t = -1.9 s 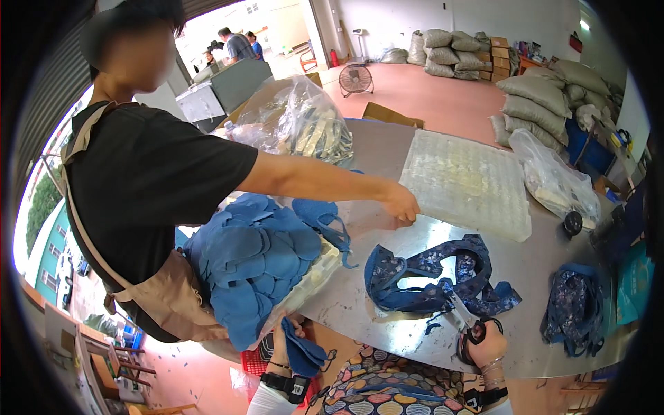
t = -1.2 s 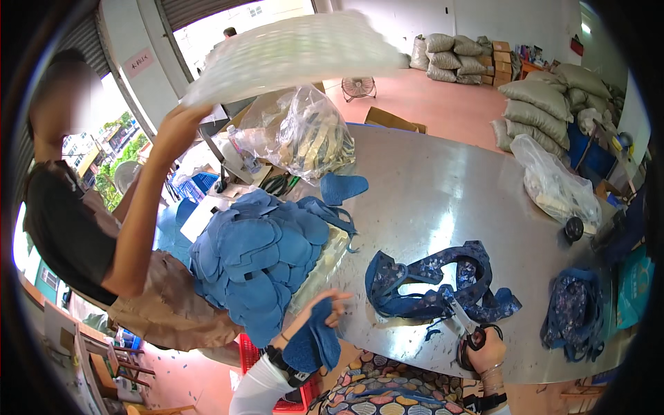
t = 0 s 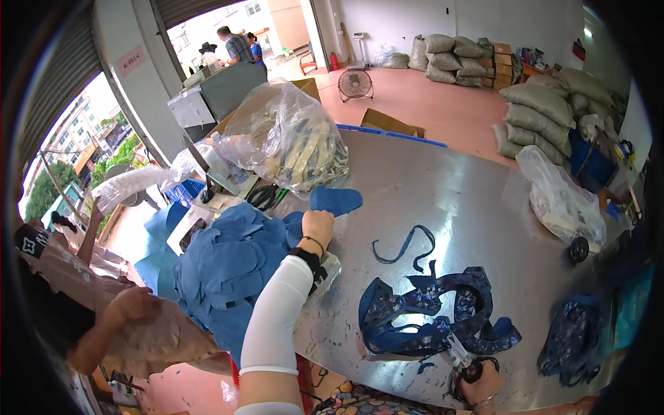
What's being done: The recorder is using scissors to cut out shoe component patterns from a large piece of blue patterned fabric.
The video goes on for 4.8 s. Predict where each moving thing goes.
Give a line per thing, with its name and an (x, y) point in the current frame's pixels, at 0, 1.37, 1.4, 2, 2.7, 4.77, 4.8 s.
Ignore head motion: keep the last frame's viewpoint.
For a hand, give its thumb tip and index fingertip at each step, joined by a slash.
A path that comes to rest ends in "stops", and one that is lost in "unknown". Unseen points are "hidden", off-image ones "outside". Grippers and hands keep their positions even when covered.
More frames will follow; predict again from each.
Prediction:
blue fabric cutouts with trailing strip: (296, 228) (313, 316) (313, 316) (219, 255) hidden hidden hidden
small stack of blue fabric cutouts: (336, 200) (336, 200) (336, 200) (336, 200) (381, 207) (411, 247) (415, 234)
left hand: (326, 223)/(326, 222) (292, 317)/(286, 312) (292, 317)/(286, 312) (181, 243)/(175, 233) (424, 220)/(423, 224) (428, 219)/(427, 204) (435, 203)/(432, 186)

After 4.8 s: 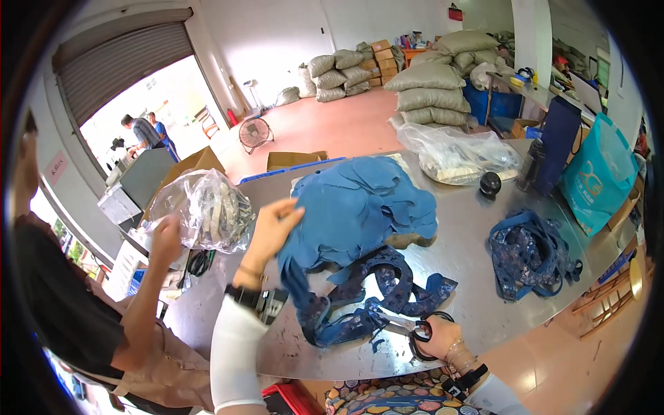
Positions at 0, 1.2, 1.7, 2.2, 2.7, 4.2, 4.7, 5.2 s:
small stack of blue fabric cutouts: (305, 244) (276, 330) (278, 332) (217, 311) stops
single blue fabric cutout: hidden hidden hidden hidden hidden (314, 209) (306, 208) (212, 282)
left hand: (301, 213)/(298, 202) (255, 319)/(255, 321) (266, 328)/(250, 322) (213, 331)/(193, 322) (290, 336)/(277, 322) (292, 217)/(287, 219) (282, 214)/(281, 210) (198, 289)/(193, 285)
right hand: (413, 337)/(428, 330) (416, 337)/(429, 326) (418, 335)/(431, 324) (418, 336)/(430, 324) (418, 335)/(431, 324) (410, 350)/(422, 338) (411, 346)/(424, 336) (417, 339)/(428, 328)

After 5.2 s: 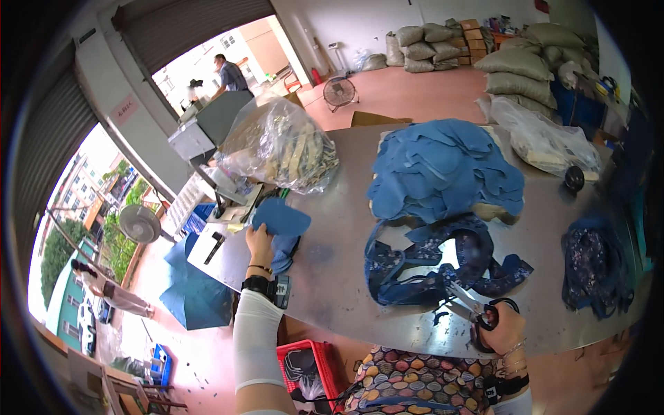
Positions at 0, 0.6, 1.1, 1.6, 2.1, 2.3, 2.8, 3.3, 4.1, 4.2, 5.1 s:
single blue fabric cutout: (281, 218) (281, 238) (285, 241) (279, 244) stops
large pile of blue fabric cutouts: (444, 173) (444, 173) (444, 173) (444, 173) (444, 173) (447, 169) (452, 167) (451, 167) (458, 165) (458, 165) (451, 164)
left hand: (264, 223)/(259, 219) (278, 264)/(284, 255) (289, 266)/(286, 266) (283, 265)/(282, 266) (351, 225)/(346, 224) (446, 216)/(440, 203) (431, 166)/(428, 159) (431, 168)/(428, 164) (467, 183)/(476, 175) (483, 194)/(495, 185) (481, 168)/(486, 174)

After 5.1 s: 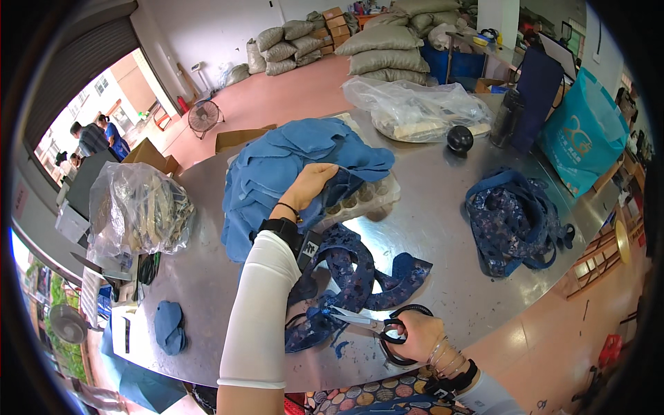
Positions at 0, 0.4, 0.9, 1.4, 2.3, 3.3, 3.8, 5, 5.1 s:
black-handled scissors: (384, 327) (384, 327) (384, 326) (396, 303) (385, 325) stops
left hand: (336, 167)/(345, 172) (331, 204)/(329, 192) (275, 193)/(284, 199) (266, 196)/(279, 200) (269, 191)/(271, 200) (272, 218)/(273, 218) (254, 201)/(267, 207) (260, 251)/(243, 226) (247, 250)/(234, 230)

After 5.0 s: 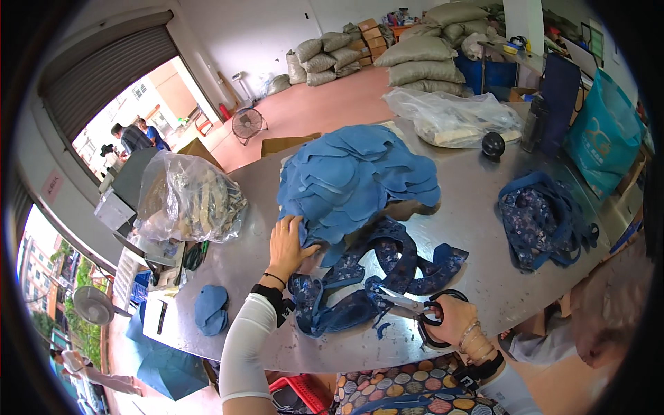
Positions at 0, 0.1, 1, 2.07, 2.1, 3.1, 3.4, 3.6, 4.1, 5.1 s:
large pile of blue fabric cutouts: (353, 178) (352, 179) (347, 180) (349, 177) (350, 177) (353, 177) (352, 165) stops
translucent plastic tray: (405, 211) (405, 211) (405, 211) (405, 211) (405, 211) (405, 211) (405, 211) (405, 211) (405, 211) (412, 194)
left hand: (311, 241)/(298, 216) (298, 239)/(288, 220) (324, 247)/(319, 208) (310, 150)/(311, 152) (309, 150)/(310, 152) (403, 201)/(410, 178) (379, 158)/(377, 156) (371, 152)/(375, 155) (369, 150)/(371, 154) (386, 204)/(400, 170)

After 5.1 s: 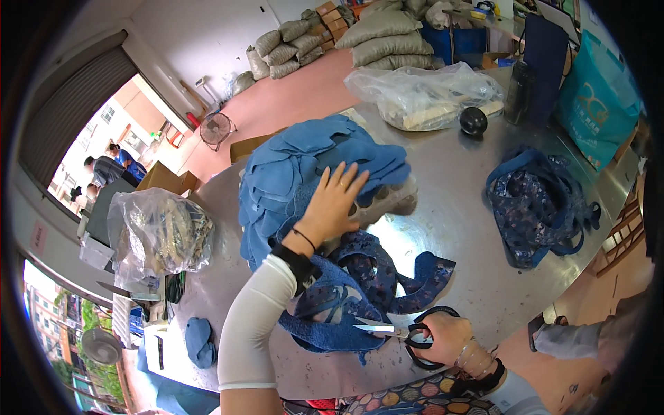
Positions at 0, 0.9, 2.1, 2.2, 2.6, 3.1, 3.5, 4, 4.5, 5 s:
black-handled scissors: (408, 333) (411, 330) (450, 308) (450, 309) (454, 321) (361, 320) (341, 335) (350, 370) (376, 366) (384, 389)
large pile of blue fabric cutouts: (311, 176) (291, 168) (285, 174) stops
translucent plastic tray: (382, 199) (342, 189) (332, 196) stops
navy floral fabric strip: (330, 313) (330, 313) (330, 313) (278, 327) (298, 346) (318, 349) (291, 348) (261, 314) (313, 341) (307, 341)
left hand: (355, 212)/(365, 171) (320, 231)/(310, 199) (309, 375)/(288, 355) (308, 351)/(289, 342) (304, 367)/(302, 346) (304, 384)/(290, 373) (306, 363)/(284, 342) (234, 334)/(243, 315) (295, 370)/(281, 341) (286, 368)/(271, 346)
right hand: (413, 346)/(425, 329) (415, 344)/(429, 329) (431, 320)/(451, 309) (431, 322)/(451, 310) (430, 333)/(445, 318) (333, 344)/(348, 333) (318, 366)/(329, 350) (353, 391)/(351, 387) (382, 403)/(368, 383) (388, 412)/(368, 397)

